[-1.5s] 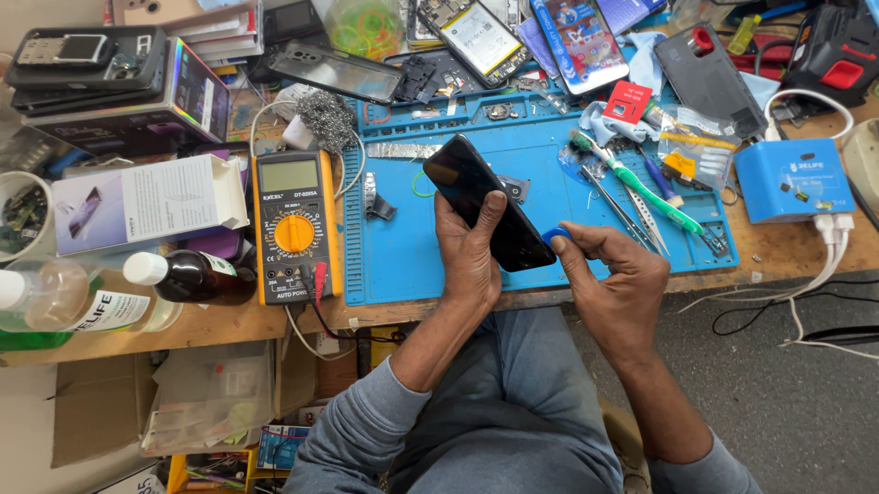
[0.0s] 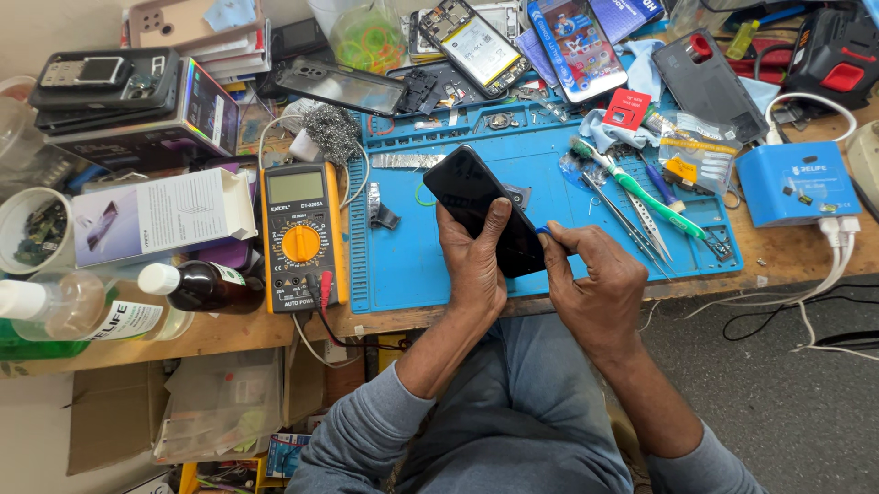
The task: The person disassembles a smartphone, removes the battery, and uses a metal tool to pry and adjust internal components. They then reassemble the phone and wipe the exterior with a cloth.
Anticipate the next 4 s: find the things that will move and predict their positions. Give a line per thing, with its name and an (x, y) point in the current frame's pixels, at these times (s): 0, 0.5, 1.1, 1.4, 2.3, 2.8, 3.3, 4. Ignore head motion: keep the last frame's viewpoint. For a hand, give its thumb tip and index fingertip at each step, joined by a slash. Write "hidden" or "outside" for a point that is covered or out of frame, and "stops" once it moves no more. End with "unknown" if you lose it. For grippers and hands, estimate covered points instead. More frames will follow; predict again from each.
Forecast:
blue plastic pry pick: (544, 231) (525, 209) (573, 235) (572, 237) (569, 237) (568, 238) (580, 235) (565, 238)
left hand: (505, 206)/(476, 186) (505, 207)/(479, 189) (457, 203)/(465, 199) (455, 201)/(464, 204) (464, 199)/(464, 192) (466, 199)/(465, 188) (472, 204)/(466, 191) (478, 208)/(467, 190)
right hand: (543, 237)/(553, 229) (527, 219)/(537, 207) (576, 235)/(581, 217) (575, 238)/(580, 221) (572, 242)/(576, 222) (570, 244)/(577, 222) (578, 241)/(587, 219) (564, 245)/(572, 219)

